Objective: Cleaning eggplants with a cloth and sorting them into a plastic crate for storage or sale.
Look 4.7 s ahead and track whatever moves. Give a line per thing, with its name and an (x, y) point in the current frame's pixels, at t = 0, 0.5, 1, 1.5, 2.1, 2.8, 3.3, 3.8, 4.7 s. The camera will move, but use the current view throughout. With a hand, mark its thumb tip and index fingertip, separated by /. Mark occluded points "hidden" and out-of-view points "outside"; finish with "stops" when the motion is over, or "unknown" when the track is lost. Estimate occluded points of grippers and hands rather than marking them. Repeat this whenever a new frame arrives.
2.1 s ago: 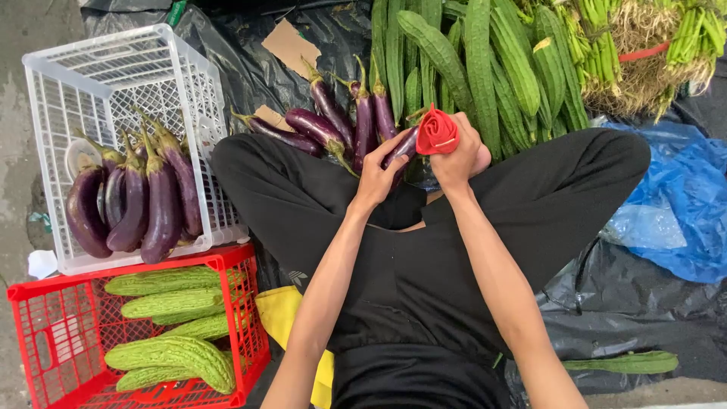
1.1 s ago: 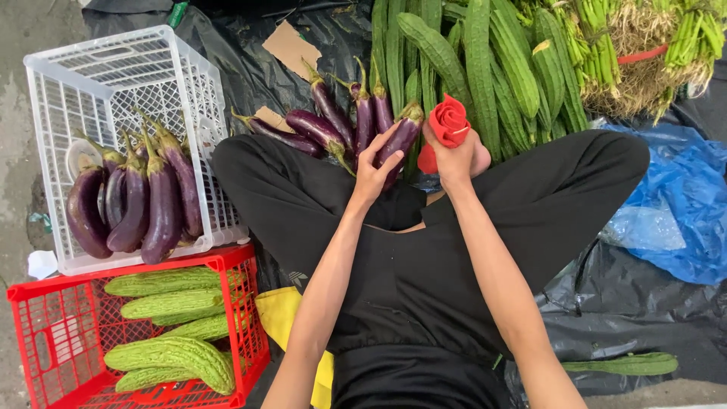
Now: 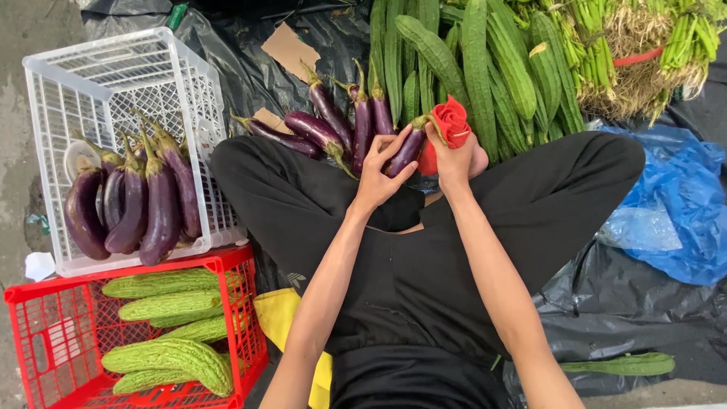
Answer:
purple eggplant: (406, 149) (401, 151) (393, 147) (383, 150) (382, 148) (394, 142) (394, 145) (415, 136) (387, 130)
red cloth: (449, 127) (442, 131) (421, 140) (421, 144) (417, 147) (418, 145) (424, 142) (450, 131) (402, 136)
left hand: (419, 163)/(410, 127) (414, 163)/(406, 128) (384, 145)/(389, 129) (398, 145)/(392, 135) (397, 146)/(389, 132) (394, 147)/(393, 148) (384, 143)/(381, 141) (391, 144)/(402, 129) (367, 134)/(386, 130)
right hand: (421, 124)/(438, 115) (406, 134)/(427, 120) (390, 155)/(405, 116) (389, 159)/(402, 117) (385, 162)/(399, 130) (385, 155)/(400, 132) (393, 150)/(410, 135) (419, 129)/(438, 123) (400, 132)/(396, 119)

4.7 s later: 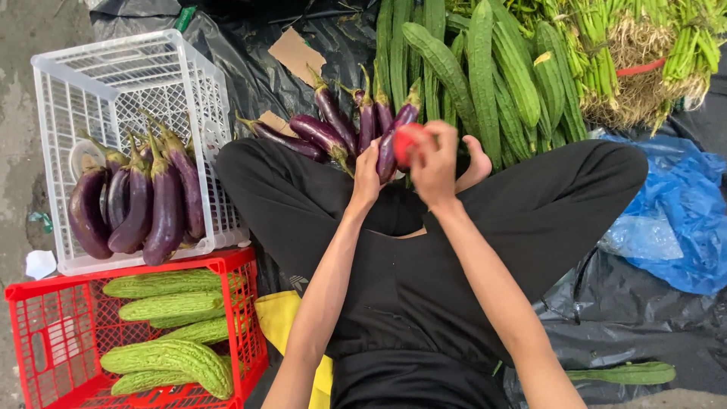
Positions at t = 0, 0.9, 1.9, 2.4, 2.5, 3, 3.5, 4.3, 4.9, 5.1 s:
purple eggplant: (393, 139) (380, 129) (362, 129) (364, 131) (360, 131) (374, 132) (372, 132) (364, 130) (355, 129) (356, 128)
red cloth: (409, 144) (408, 162) (395, 148) (393, 150) (394, 146) (407, 147) (402, 150) (394, 147) (389, 143) (389, 143)
left hand: (373, 142)/(392, 138) (411, 164)/(382, 131) (395, 153)/(366, 128) (393, 152)/(368, 129) (390, 150)/(367, 128) (401, 155)/(379, 130) (396, 154)/(375, 133) (392, 150)/(367, 130) (386, 144)/(364, 130) (389, 144)/(366, 131)
right hand: (407, 141)/(403, 128) (406, 146)/(408, 127) (411, 144)/(410, 128) (399, 149)/(403, 142) (376, 166)/(398, 140) (401, 151)/(414, 119) (401, 148)/(405, 134) (388, 160)/(396, 130) (423, 136)/(430, 124) (434, 134)/(436, 113)

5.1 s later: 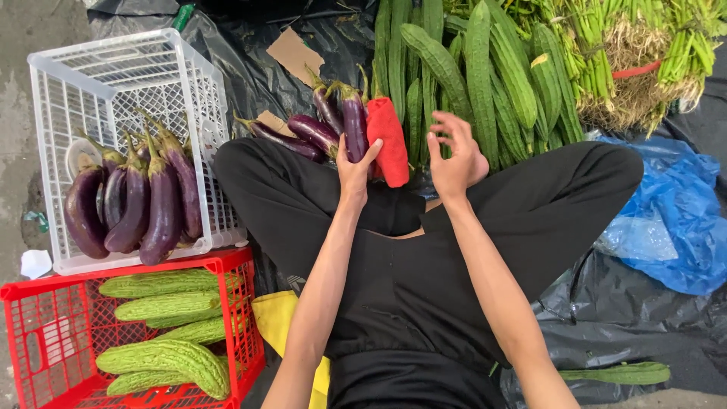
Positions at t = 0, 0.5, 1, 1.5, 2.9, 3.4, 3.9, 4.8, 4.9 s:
purple eggplant: (354, 126) (347, 125) (369, 126) (372, 126) (386, 140) (389, 133) (395, 159) (398, 164) (401, 161)
red cloth: (387, 141) (383, 139) (399, 145) (405, 154) (434, 133) (384, 163) (407, 136) (408, 147) (410, 147)
left hand: (387, 142)/(364, 129) (381, 138)/(359, 128) (400, 150)/(375, 133) (401, 149)/(378, 129) (363, 139)/(392, 140) (341, 152)/(384, 137) (359, 162)/(400, 138) (389, 151)/(398, 165) (393, 153)/(398, 161)
right hand: (432, 132)/(434, 110) (415, 155)/(421, 129) (395, 156)/(411, 121) (418, 143)/(409, 127) (444, 124)/(445, 103) (370, 177)/(372, 158) (395, 152)/(394, 126) (391, 158)/(410, 116) (391, 157)/(428, 104)

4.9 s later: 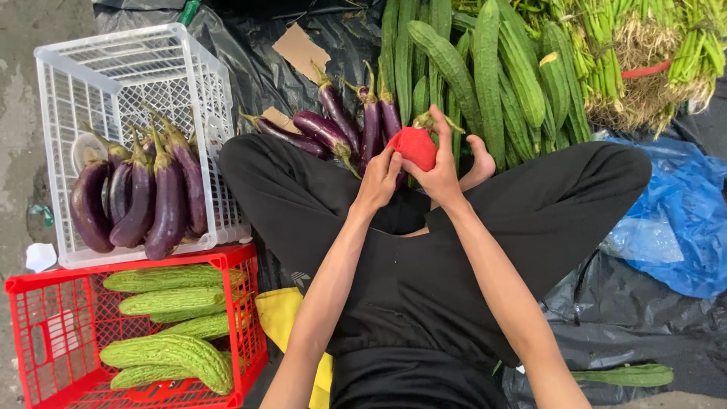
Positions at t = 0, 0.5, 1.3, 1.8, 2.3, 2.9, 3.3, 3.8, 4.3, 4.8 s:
purple eggplant: (404, 161) (407, 164) (405, 163) (388, 138) (393, 157) (394, 163) (392, 148) (401, 167) (399, 169) (415, 159)
red cloth: (413, 148) (423, 153) (432, 153) (389, 172) (413, 151) (407, 155) (399, 169) (429, 150) (427, 158) (446, 151)
left hand: (396, 153)/(401, 161) (408, 162)/(405, 152) (392, 153)/(414, 146) (347, 136)/(384, 123) (357, 154)/(401, 127) (369, 142)/(393, 137) (380, 141)/(394, 138) (388, 142)/(410, 143) (384, 139)/(415, 146) (406, 154)/(419, 150)
right hand: (394, 157)/(432, 105) (404, 159)/(421, 127) (411, 140)/(411, 125) (377, 187)/(380, 166) (396, 154)/(403, 138) (400, 154)/(400, 140) (384, 177)/(393, 165) (413, 139)/(433, 126) (420, 137)/(424, 130) (453, 122)/(475, 107)

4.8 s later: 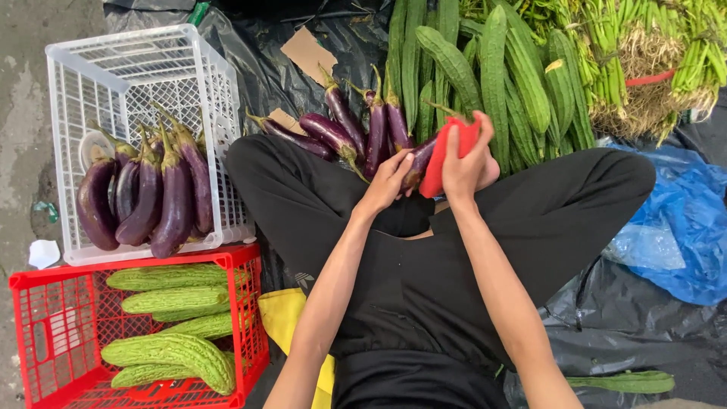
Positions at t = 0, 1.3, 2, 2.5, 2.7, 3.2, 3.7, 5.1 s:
purple eggplant: (418, 161) (397, 155) (401, 138) (393, 157) (388, 133) (389, 133) (412, 134) (417, 139)
red cloth: (449, 153) (416, 139) (391, 170) (414, 144) (385, 176) (428, 144) (412, 157) (412, 167)
left hand: (409, 156)/(421, 152) (357, 152)/(403, 140) (351, 152)/(393, 137) (342, 151)/(402, 146) (334, 149)/(378, 133) (390, 157)/(394, 131) (397, 161)/(404, 133) (393, 149)/(411, 144)
right hand: (457, 125)/(478, 110) (402, 149)/(402, 128) (378, 182)/(374, 168) (399, 157)/(399, 141) (373, 194)/(372, 176) (418, 143)/(422, 120) (398, 166)/(402, 156) (400, 177)/(397, 162)

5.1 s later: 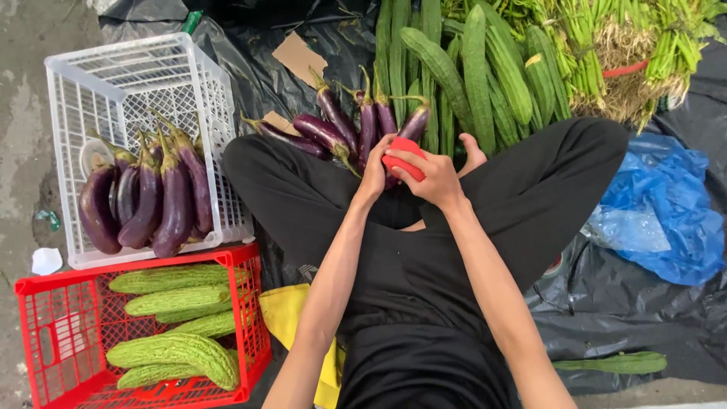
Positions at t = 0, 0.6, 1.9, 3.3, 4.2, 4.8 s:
purple eggplant: (409, 134) (392, 136) (390, 129) (361, 107) (395, 140) (391, 137)
red cloth: (404, 159) (402, 136) (381, 167) (362, 130) (418, 154) (433, 142)
left hand: (387, 144)/(404, 139) (378, 130)/(393, 137) (359, 129)/(380, 125) (344, 119)/(365, 121) (410, 158)/(395, 128) (405, 142)/(395, 130)
right hand: (393, 169)/(390, 155) (396, 144)/(406, 121) (370, 177)/(376, 162) (354, 126)/(358, 116) (435, 125)/(411, 123) (448, 139)/(444, 120)

